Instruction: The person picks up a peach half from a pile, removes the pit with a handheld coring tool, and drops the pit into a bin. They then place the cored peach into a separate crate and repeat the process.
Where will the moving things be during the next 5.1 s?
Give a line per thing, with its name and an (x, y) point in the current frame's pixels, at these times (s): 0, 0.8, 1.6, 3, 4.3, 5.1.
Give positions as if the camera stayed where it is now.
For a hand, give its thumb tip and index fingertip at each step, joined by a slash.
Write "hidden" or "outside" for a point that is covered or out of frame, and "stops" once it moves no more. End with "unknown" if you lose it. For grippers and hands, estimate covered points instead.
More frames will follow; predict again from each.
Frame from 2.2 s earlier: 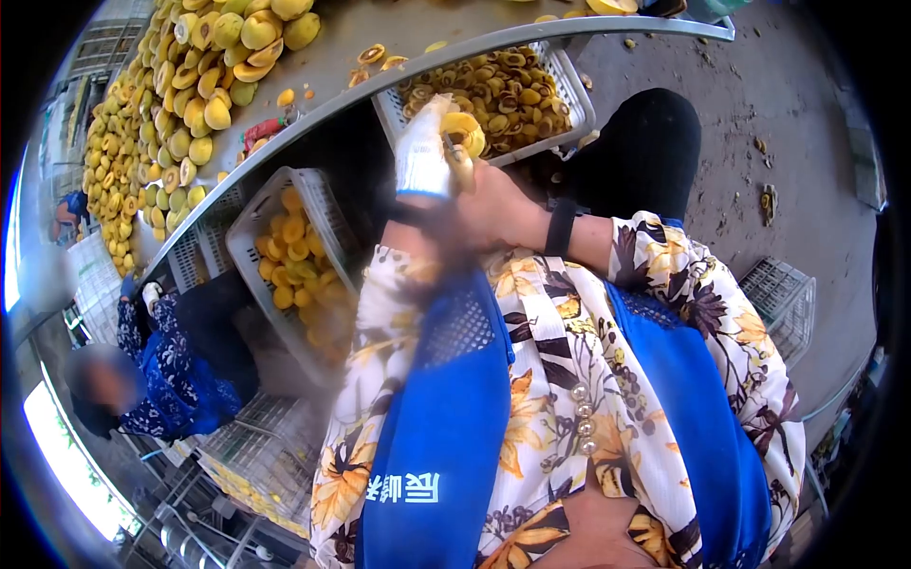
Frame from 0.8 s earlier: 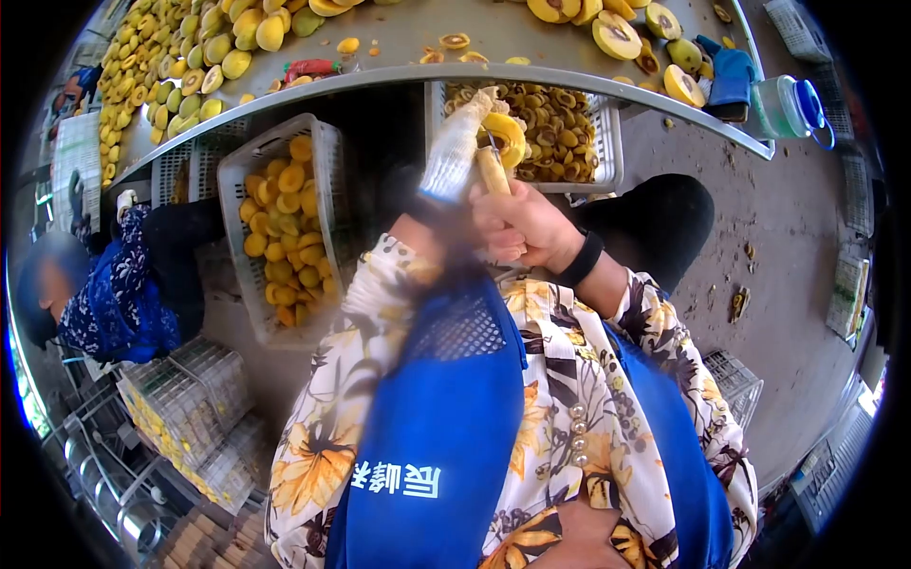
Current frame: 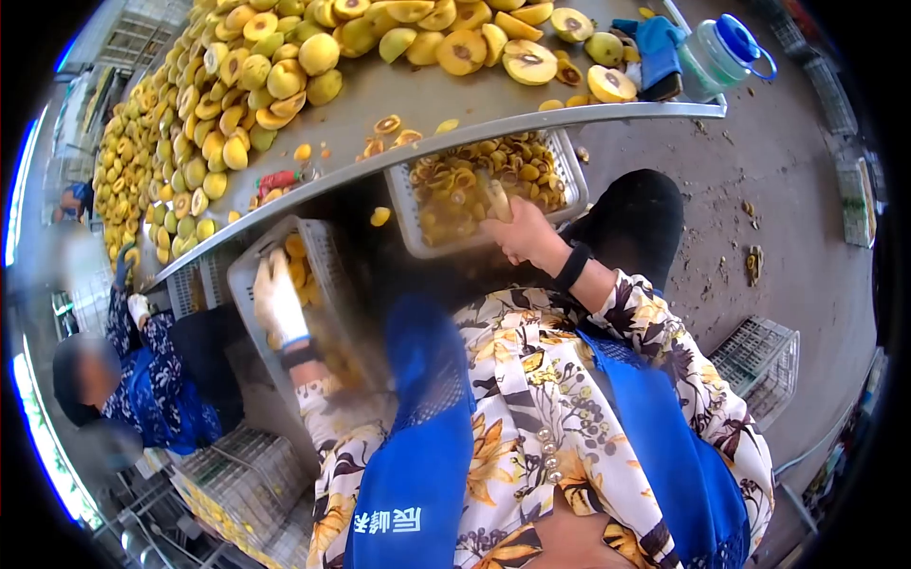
wooden-handled coring tool: (497, 201) (596, 143) (486, 161) (460, 207) (600, 186) (661, 147)
yellow peach half: (528, 61) (530, 61) (472, 141) (463, 169) hidden hidden
yellow peach half: (611, 85) (611, 85) (611, 85) (611, 85) (611, 85) (607, 67)
left hand: (280, 254)/(271, 255) (525, 52)/(504, 35) (438, 115)/(456, 110) (446, 139)/(477, 153) (568, 58)/(558, 55) (633, 89)/(619, 66)
right hand: (486, 225)/(495, 224) (569, 151)/(580, 139) (491, 190)/(509, 182) (454, 253)/(452, 245) (579, 197)/(587, 183) (641, 148)/(645, 136)

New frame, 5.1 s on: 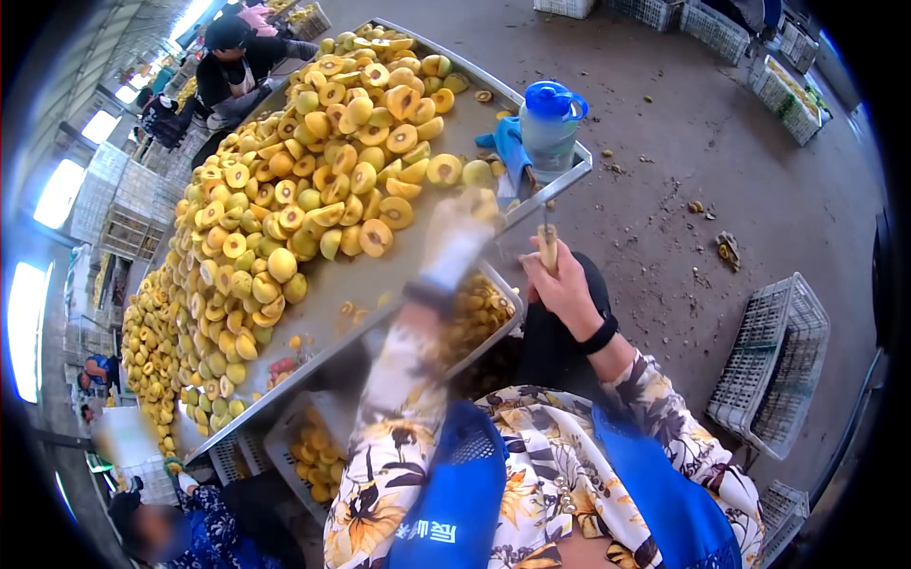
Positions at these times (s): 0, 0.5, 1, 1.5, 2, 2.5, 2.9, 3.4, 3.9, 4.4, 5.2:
wooden-handled coring tool: (548, 246) (431, 303) (426, 335) (426, 352) (431, 360) (425, 360) (424, 366) (425, 367) (422, 314) (424, 322) (424, 351)
yellow peach half: (481, 208) (415, 332) (403, 332) (416, 338) (423, 345) (415, 338) (418, 341) (414, 333) (391, 344) (404, 341) (332, 437)
peach pit with yellow flesh rim: hidden hidden hidden hidden hidden (410, 340) (414, 345) (413, 340) (408, 287) (410, 293) hidden
left hand: (501, 219)/(487, 204) (382, 312)/(419, 306) (377, 324)/(395, 308) (398, 330)/(399, 322) (407, 325)/(414, 321) (385, 321)/(407, 322) (397, 320)/(413, 318) (386, 320)/(397, 315) (360, 333)/(376, 325) (387, 331)/(396, 324) (307, 434)/(320, 428)
right hand: (530, 259)/(534, 244) (426, 325)/(430, 304) (430, 356)/(446, 345) (444, 374)/(448, 363) (448, 378)/(449, 368) (430, 383)/(431, 379) (427, 393)/(431, 389) (426, 392)/(426, 387) (414, 338)/(421, 325) (419, 341)/(425, 333) (432, 356)/(440, 350)

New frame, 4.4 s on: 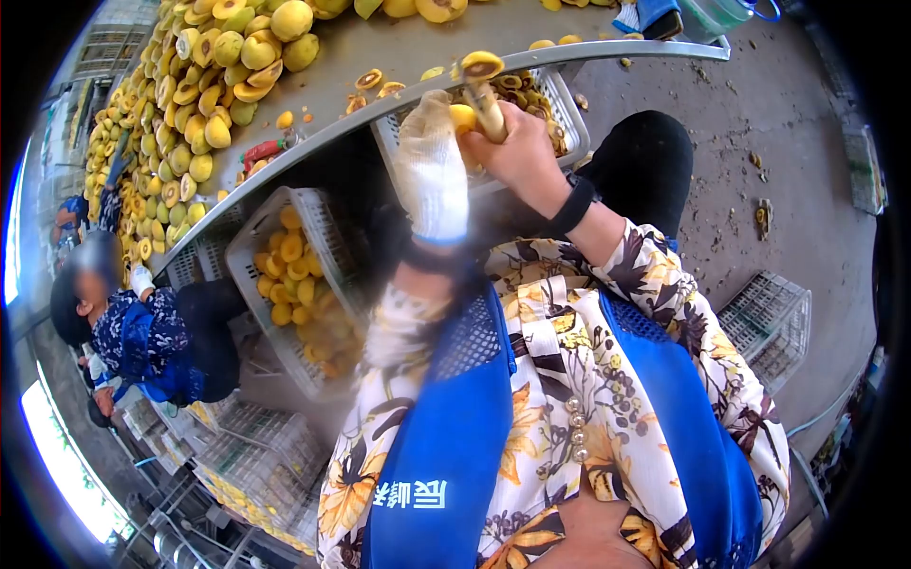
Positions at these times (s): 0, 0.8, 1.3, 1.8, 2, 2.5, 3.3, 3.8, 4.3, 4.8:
wooden-handled coring tool: (487, 110) (464, 151) (501, 143) (549, 85) (490, 112) (464, 133) (461, 148) (461, 170) (453, 175) (449, 187)
yellow peach half: (458, 125) (307, 251) hidden hidden hidden hidden hidden hidden hidden hidden
yellow peach half: (441, 6) (441, 6) (441, 6) (480, 39) (460, 124) (439, 154) (435, 138) (446, 149) (443, 146) (372, 156)
left hand: (439, 102)/(450, 100) (275, 246)/(292, 237) outside (487, 24)/(473, 32) (454, 126)/(448, 94) (426, 133)/(434, 121) (396, 124)/(410, 112) (423, 114)/(435, 110) (451, 133)/(447, 130) (342, 134)/(374, 138)
right hand: (471, 133)/(482, 126) (474, 161)/(485, 157) (509, 151)/(507, 138) (514, 118)/(536, 67) (472, 148)/(470, 93) (452, 151)/(451, 128) (459, 174)/(479, 157) (466, 201)/(478, 191) (450, 205)/(456, 208) (450, 224)/(442, 221)

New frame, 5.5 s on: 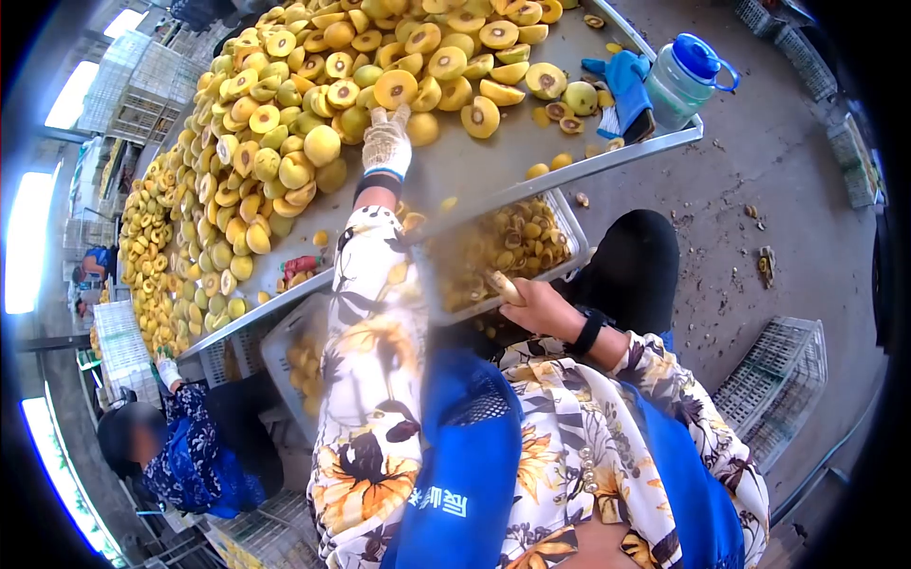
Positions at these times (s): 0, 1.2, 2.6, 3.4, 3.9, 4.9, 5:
wooden-handled coring tool: (504, 287) (472, 270) (477, 248) (488, 269) (479, 275) (473, 291) (471, 294)
yellow peach half: (394, 88) (455, 250) (466, 279) (448, 267) (457, 264) (462, 274) (462, 275)
left hand: (401, 131)/(403, 110) (442, 247)/(434, 231) (454, 251)/(462, 243) (412, 240)/(431, 233) (441, 249)/(443, 234) (441, 246)/(456, 246) (443, 249)/(458, 249)
right hand: (500, 309)/(509, 300) (477, 296)/(492, 286) (471, 277)/(473, 255) (483, 287)/(507, 280) (476, 298)/(496, 291) (471, 315)/(474, 326) (472, 318)/(474, 334)

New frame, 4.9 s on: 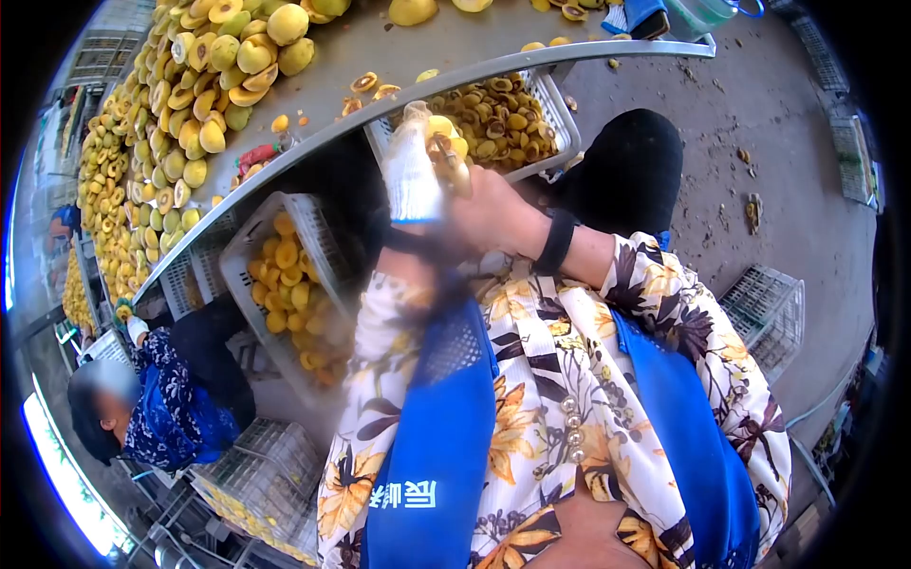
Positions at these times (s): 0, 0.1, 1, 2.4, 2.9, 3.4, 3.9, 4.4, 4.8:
wooden-handled coring tool: (454, 171) (452, 173) (449, 186) (528, 149) (470, 115) (475, 125) (462, 148) (461, 176) (456, 173)
yellow peach half: (413, 9) (413, 9) hidden (408, 6) (399, 86) (455, 160) (424, 138) (435, 161) (441, 140)
left hand: (417, 116)/(435, 118) (420, 119)/(437, 121) (426, 122)/(437, 121) (436, 10)/outside (354, 51)/(397, 61) (416, 86)/(468, 111) (359, 110)/(414, 106) (401, 92)/(444, 123) (414, 107)/(422, 108)
right hand: (451, 199)/(453, 212) (451, 202)/(453, 221) (448, 219)/(447, 222) (515, 169)/(525, 165) (465, 142)/(483, 131) (466, 155)/(476, 112) (452, 172)/(477, 155) (479, 203)/(484, 192) (448, 206)/(452, 207)

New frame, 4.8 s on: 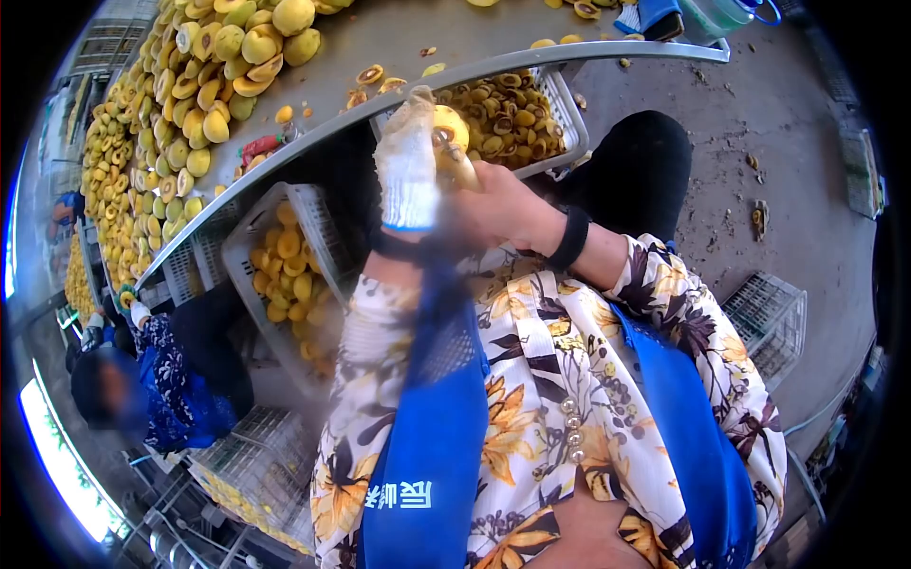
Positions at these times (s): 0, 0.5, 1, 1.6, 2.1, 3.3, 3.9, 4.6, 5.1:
wooden-handled coring tool: (460, 166) (456, 170) (448, 167) (480, 149) (558, 59) (460, 135) (399, 156) (406, 157) (418, 161)
yellow peach half: (446, 132) (456, 138) (363, 166) hidden hidden hidden hidden hidden hidden
yellow peach half: outside outside outside outside (500, 29) (416, 127) (373, 138) (383, 124) (417, 115)
left hand: (419, 98)/(428, 100) (438, 108)/(448, 111) (324, 146)/(354, 149) outside (509, 52)/(498, 10) (382, 101)/(406, 94) (338, 116)/(365, 110) (349, 91)/(375, 92) (380, 73)/(398, 80)
right hand: (450, 199)/(455, 201) (450, 210)/(451, 203) (448, 200)/(445, 197) (481, 179)/(491, 176) (547, 67)/(533, 81) (452, 158)/(480, 146) (415, 184)/(426, 171) (408, 188)/(414, 185) (416, 208)/(418, 204)

